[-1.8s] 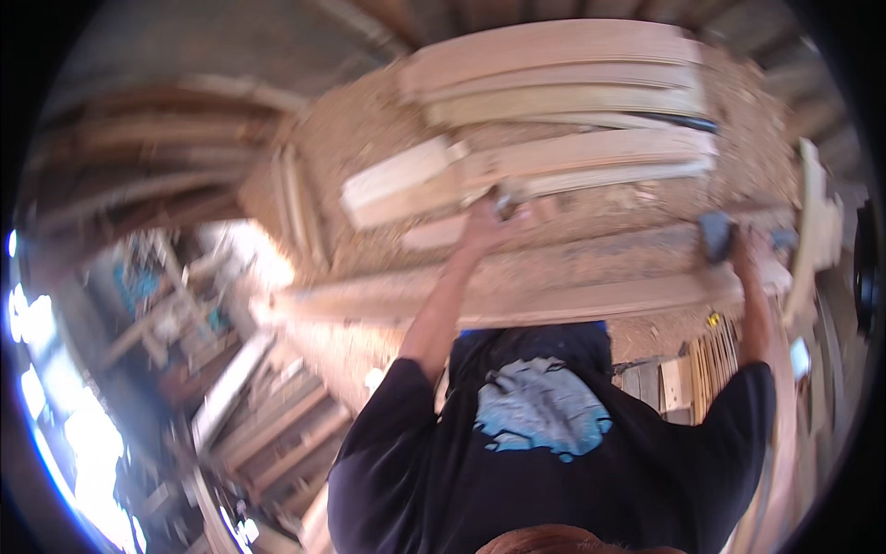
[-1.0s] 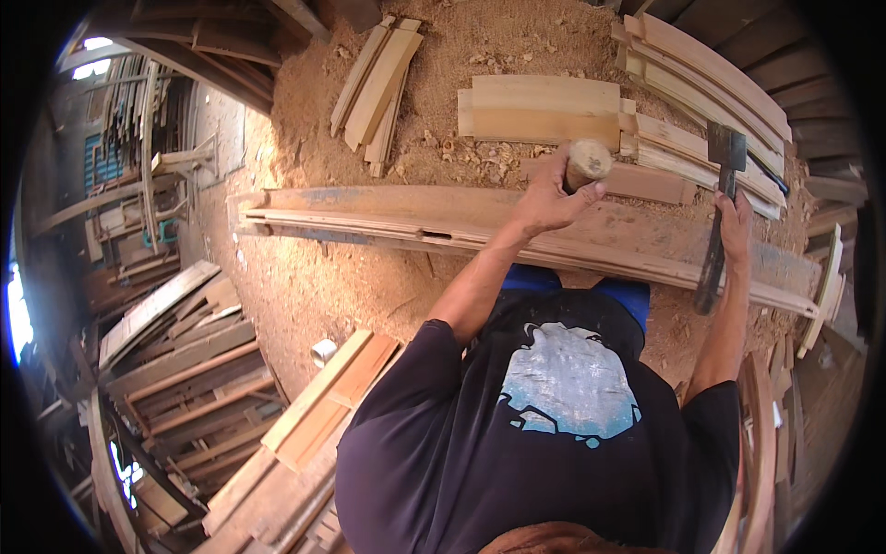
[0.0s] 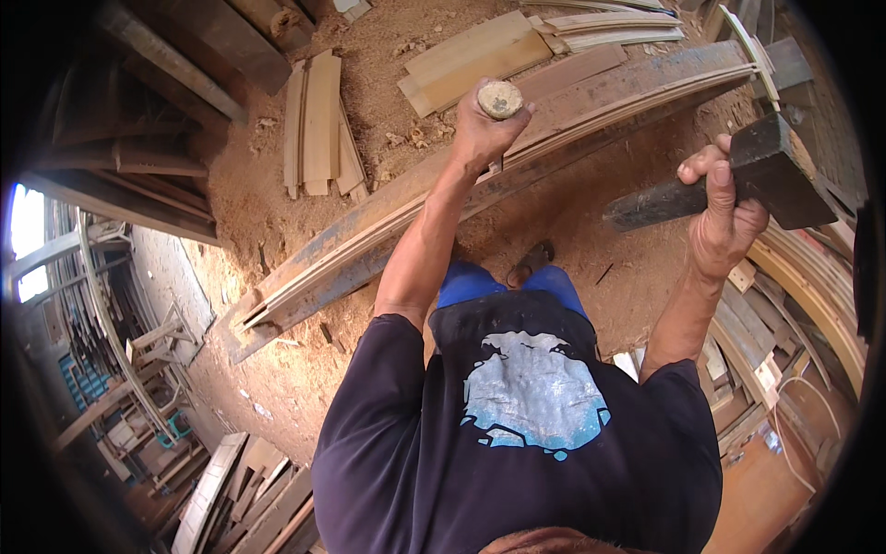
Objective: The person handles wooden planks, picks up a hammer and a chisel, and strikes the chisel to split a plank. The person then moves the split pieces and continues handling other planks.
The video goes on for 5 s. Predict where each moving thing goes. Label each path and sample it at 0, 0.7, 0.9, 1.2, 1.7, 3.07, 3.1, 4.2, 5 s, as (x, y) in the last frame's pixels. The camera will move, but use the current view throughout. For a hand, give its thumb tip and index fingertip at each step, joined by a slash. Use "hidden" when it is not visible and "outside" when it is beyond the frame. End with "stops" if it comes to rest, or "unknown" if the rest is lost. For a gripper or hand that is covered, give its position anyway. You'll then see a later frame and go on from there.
dark heavy hammer: (741, 180) (696, 202) (702, 207) (696, 194) (691, 163) (589, 86) (587, 90) (571, 105) (601, 101)
wooden-handled chisel: (498, 108) (501, 117) (497, 118) (493, 118) (489, 121) (508, 122) (508, 122) (510, 123) (496, 128)
left hand: (534, 109)/(513, 101) (532, 121)/(514, 110) (529, 120)/(512, 109) (523, 123)/(508, 110) (520, 125)/(503, 114) (533, 137)/(520, 118) (533, 136)/(521, 118) (534, 140)/(524, 121) (523, 137)/(507, 124)
right hand: (721, 164)/(718, 140) (667, 178)/(676, 146) (670, 182)/(678, 150) (660, 176)/(669, 141) (638, 153)/(643, 125) (559, 121)/(578, 123) (559, 126)/(580, 130) (563, 144)/(582, 144) (567, 136)/(577, 135)

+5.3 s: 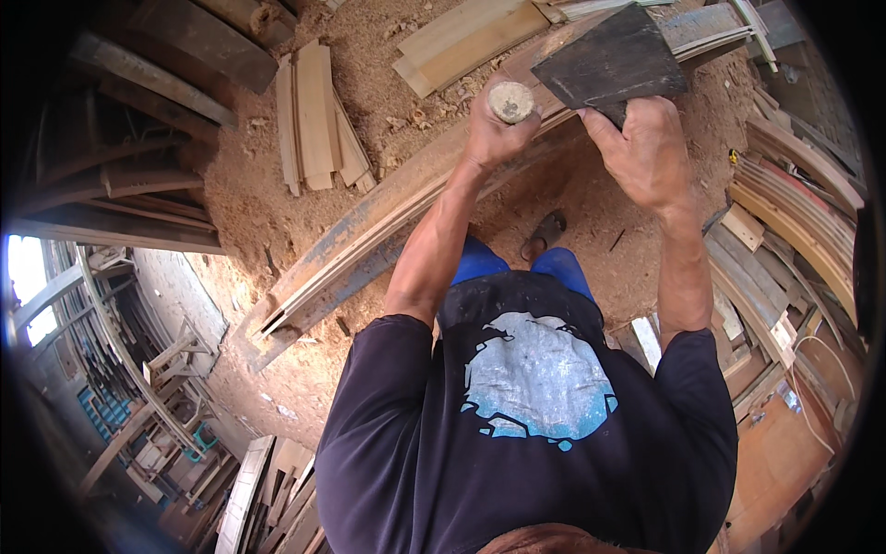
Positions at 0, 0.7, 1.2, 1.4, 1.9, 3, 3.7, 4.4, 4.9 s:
dark heavy hammer: (613, 72) (593, 72) (608, 73) (603, 72) (624, 152) (615, 244) (682, 240) (583, 165) (437, 129)
wooden-handled chisel: (511, 104) (514, 103) (525, 100) (528, 98) (530, 93) (605, 265) (649, 234) hidden hidden
left hand: (540, 111)/(523, 98) (543, 113)/(530, 97) (552, 114)/(537, 97) (551, 115)/(539, 99) (549, 116)/(541, 95) (495, 186)/(507, 164) (419, 208)/(407, 195) (423, 208)/(416, 195) (430, 208)/(424, 196)
right hand: (585, 111)/(604, 114) (586, 115)/(605, 118) (597, 118)/(615, 123) (598, 120)/(616, 124) (596, 164)/(601, 177) (610, 236)/(600, 236) (676, 217)/(676, 224) (560, 154)/(560, 159) (417, 125)/(417, 123)

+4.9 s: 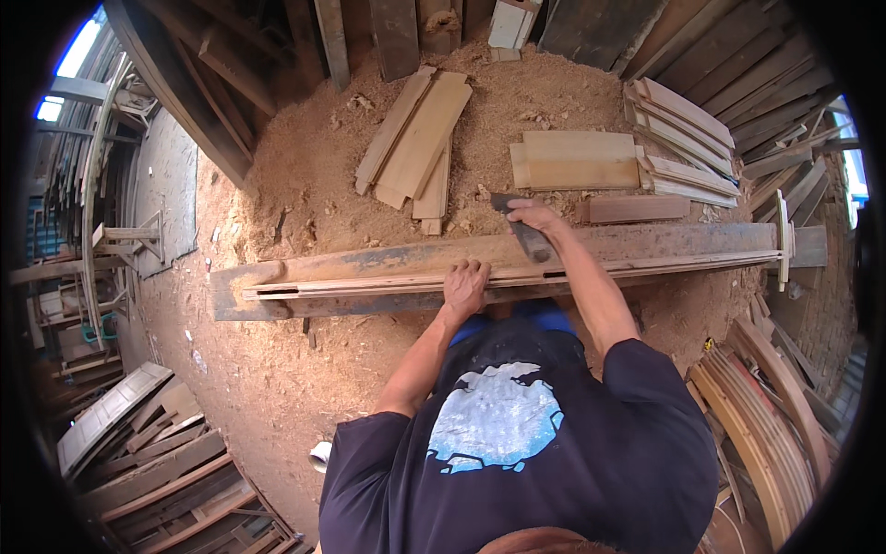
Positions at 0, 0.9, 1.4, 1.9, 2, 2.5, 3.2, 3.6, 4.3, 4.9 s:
dark heavy hammer: (521, 226) (491, 216) stops
wide pale plank with tenons: (579, 161) (579, 161) (578, 158) (568, 125) (558, 120) (439, 133) (325, 227) (246, 241) (187, 258) (204, 260)
long grooved wooden rail with mortises: (533, 276) (543, 283) (534, 291) (535, 287) (535, 281) (289, 321) stops
left hand: (482, 286)/(484, 274) (480, 297)/(482, 282) (480, 295)/(482, 282) (482, 298)/(483, 279) (484, 287)/(480, 264) (351, 280)/(341, 232) (338, 324)/(337, 297) (316, 316)/(278, 286) (240, 286)/(237, 275) (250, 288)/(245, 274)
right hand: (509, 214)/(506, 209) (573, 190)/(572, 197) (584, 176)/(577, 185) (590, 152)/(583, 152) (586, 156)/(574, 151) (503, 186)/(484, 147) (361, 202)/(355, 181) (264, 246)/(260, 222) (170, 287)/(167, 266) (195, 294)/(193, 273)

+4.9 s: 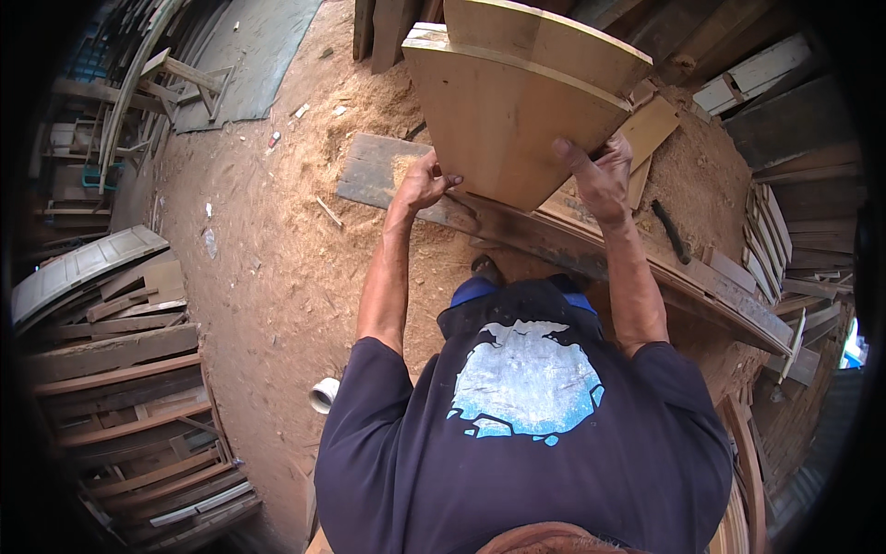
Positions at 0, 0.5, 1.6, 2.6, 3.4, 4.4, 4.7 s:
wide pale plank with tenons: (523, 111) (513, 129) (509, 138) (462, 148) (428, 164) (434, 245) (432, 217)
long grooved wooden rail with mortises: (595, 238) (595, 238) (595, 238) (618, 248) (623, 232) (610, 220) (606, 233)
left hand: (462, 175)/(462, 156) (453, 181)/(461, 169) (452, 190)/(461, 183) (521, 228)/(507, 207) (394, 168)/(366, 150) (374, 174)/(389, 132) (377, 175)/(390, 133)
right hand: (557, 146)/(562, 119) (553, 180)/(553, 160) (526, 220)/(529, 202) (553, 210)/(544, 186) (524, 222)/(519, 203) stops

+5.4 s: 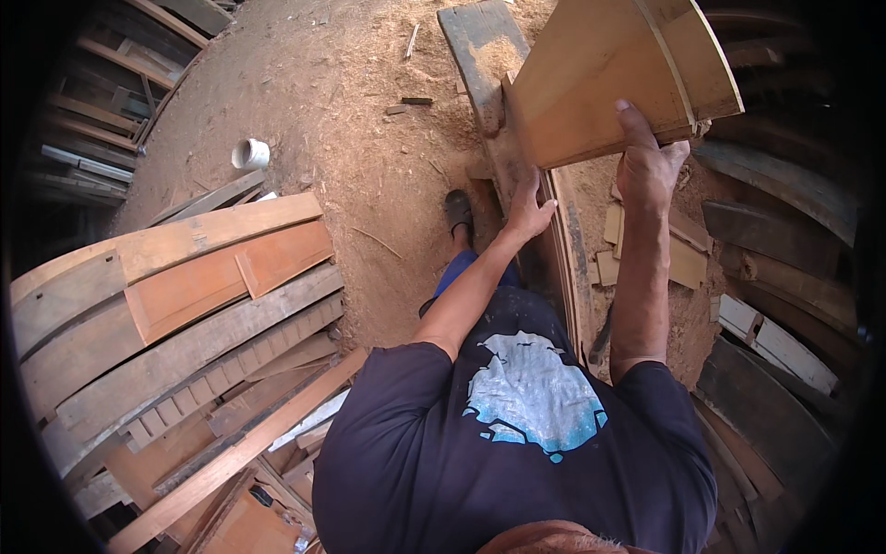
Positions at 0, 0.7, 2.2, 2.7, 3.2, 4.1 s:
wide pale plank with tenons: (609, 80) (611, 80) (603, 65) (671, 67) (732, 156) (646, 256)
long grooved wooden rail with mortises: (561, 263) (558, 261) (566, 248) (557, 248) (559, 243) (558, 252)
left hand: (554, 203)/(530, 161) (555, 204)/(527, 157) (506, 105)/(523, 101) (552, 202)/(529, 175) (551, 207)/(532, 189) (544, 202)/(520, 189)
right hand: (622, 102)/(635, 85) (609, 110)/(621, 93) (597, 108)/(602, 98) (697, 71)/(704, 65) (746, 166)/(754, 160) (684, 283)/(674, 287)

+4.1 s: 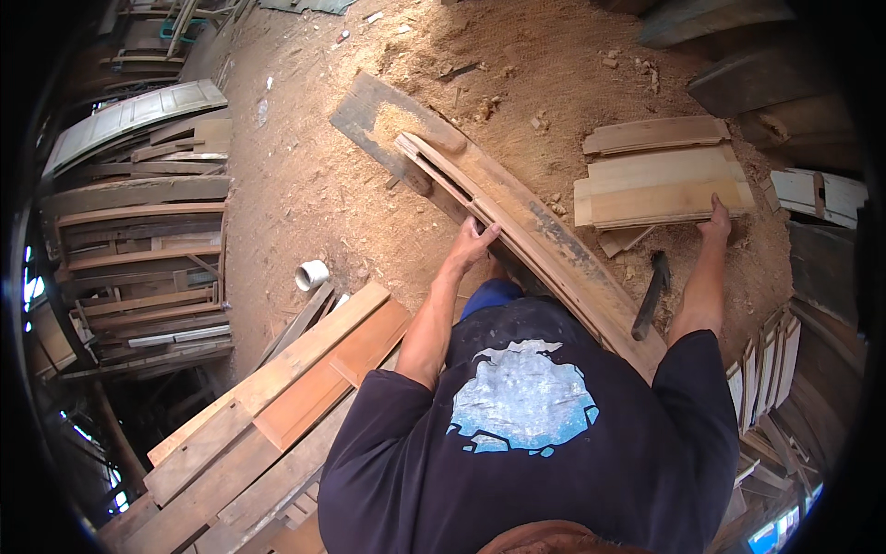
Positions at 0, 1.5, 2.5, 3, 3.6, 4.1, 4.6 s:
long grooved wooden rail with mortises: (533, 263) (630, 371) (678, 434) (688, 443) (684, 439) (679, 447) (675, 448)
left hand: (499, 224)/(484, 218) (557, 283)/(580, 268) (666, 408)/(688, 393) (668, 427)/(685, 411) (668, 428)/(685, 419) (660, 433)/(673, 423) (661, 435)/(674, 424)
right hand: (717, 190)/(714, 197) (581, 337)/(600, 327) (621, 482)/(626, 478) (631, 473)/(629, 472) (718, 457)/(720, 455) (748, 424)/(751, 421) (745, 420)/(746, 416)

